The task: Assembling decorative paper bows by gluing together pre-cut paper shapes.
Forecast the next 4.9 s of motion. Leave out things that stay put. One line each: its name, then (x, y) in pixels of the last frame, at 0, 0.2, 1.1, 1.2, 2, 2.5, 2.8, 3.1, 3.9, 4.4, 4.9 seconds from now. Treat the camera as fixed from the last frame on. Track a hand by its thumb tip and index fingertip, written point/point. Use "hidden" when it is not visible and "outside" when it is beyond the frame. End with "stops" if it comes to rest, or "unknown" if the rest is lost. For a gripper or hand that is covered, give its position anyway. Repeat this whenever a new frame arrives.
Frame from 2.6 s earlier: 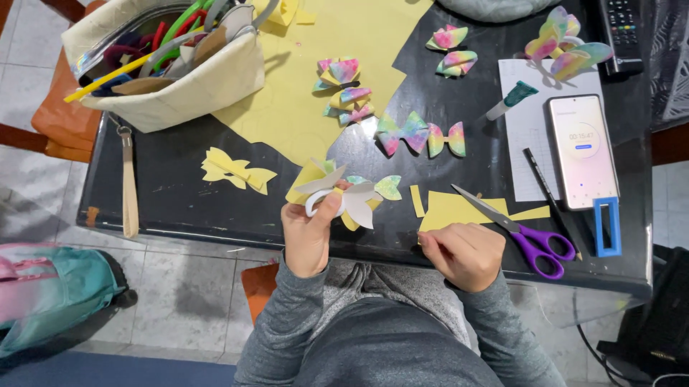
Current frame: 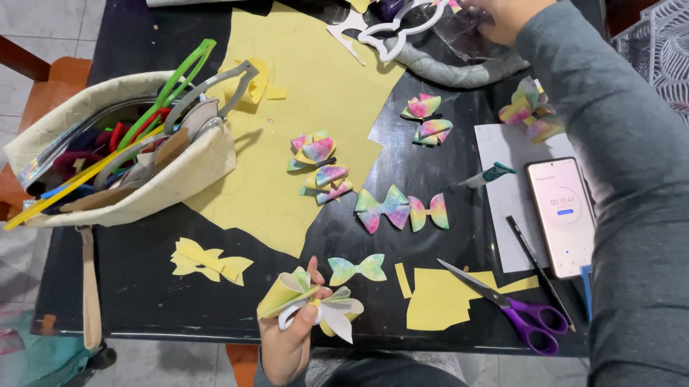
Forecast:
white elastic hair tie: hidden (497, 15) (339, 233) stops
left hand: (312, 304)/(318, 288) (314, 300)/(317, 285) (319, 313)/(308, 279) (321, 312)/(309, 279) (326, 309)/(314, 274) stops
right hand: (486, 25)/(468, 3) (515, 32)/(495, 18) (414, 288)/(376, 282) (437, 314)/(398, 308) (423, 347)/(420, 344) (418, 347)/(411, 347) stops

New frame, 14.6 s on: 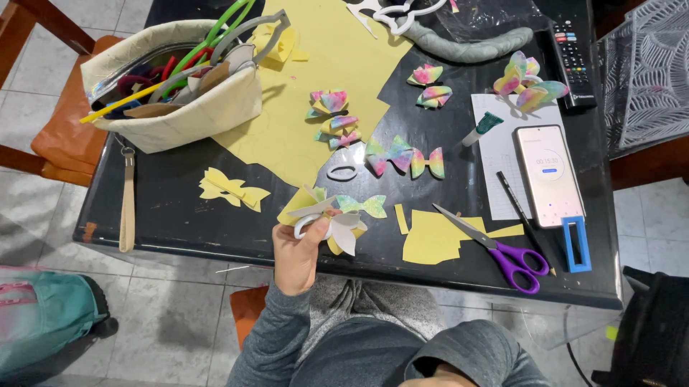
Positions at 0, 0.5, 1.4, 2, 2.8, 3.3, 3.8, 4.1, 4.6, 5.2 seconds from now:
left hand: (326, 223)/(318, 198) (325, 222)/(320, 199) (324, 221)/(330, 215) stops

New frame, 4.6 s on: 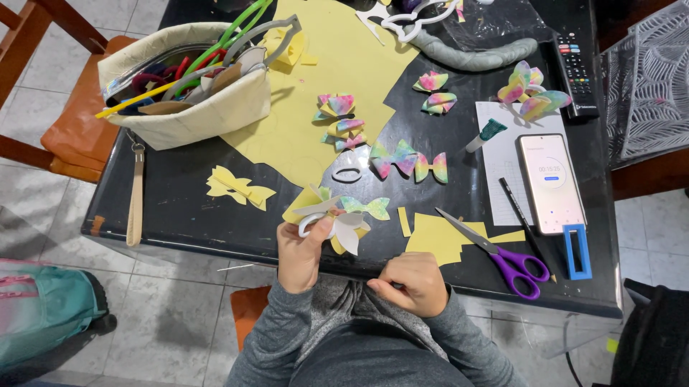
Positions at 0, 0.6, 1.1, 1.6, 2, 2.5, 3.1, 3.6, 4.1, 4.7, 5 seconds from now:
large layered rainbow and yellow bow with white elastic: (327, 218) (326, 219) (349, 220) (369, 226) (371, 232) stops
left hand: (330, 219)/(336, 213) (329, 220)/(334, 214) (354, 224)/(351, 205) (376, 228)/(375, 218) (381, 235)/(381, 222) (384, 238)/(382, 220) (380, 231)/(390, 229) (379, 226)/(385, 224) (376, 230)/(387, 228) stops
right hand: (370, 281)/(388, 289) (370, 280)/(388, 288) (393, 273)/(399, 244) (384, 251)/(412, 215) (389, 249)/(416, 233) (392, 250)/(420, 237) (393, 253)/(409, 249) (380, 260)/(415, 221) (385, 251)/(397, 231) (395, 251)/(399, 237) (396, 250)/(398, 237)

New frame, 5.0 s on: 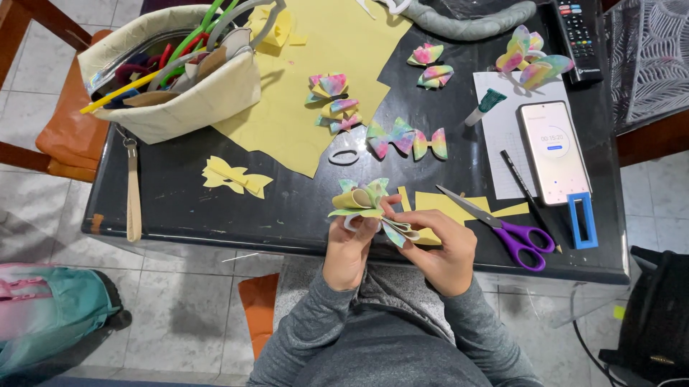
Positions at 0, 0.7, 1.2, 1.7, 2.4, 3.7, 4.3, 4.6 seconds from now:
large layered rainbow and yellow bow with white elastic: (375, 214) (399, 209) (397, 212) (405, 213) (411, 224) (406, 194) (406, 192) (417, 193)
left hand: (375, 219)/(384, 212) (367, 248)/(378, 182) (387, 228)/(380, 186) (389, 222)/(383, 188) (403, 221)/(399, 210) (330, 192)/(374, 169) (383, 204)/(378, 164) (389, 199)/(389, 164)
right hand: (397, 231)/(398, 219) (421, 216)/(425, 214) (425, 214)/(426, 220) (410, 227)/(415, 205) (406, 222)/(415, 221) (426, 205)/(432, 197) (422, 209)/(425, 180) (433, 219)/(426, 171)

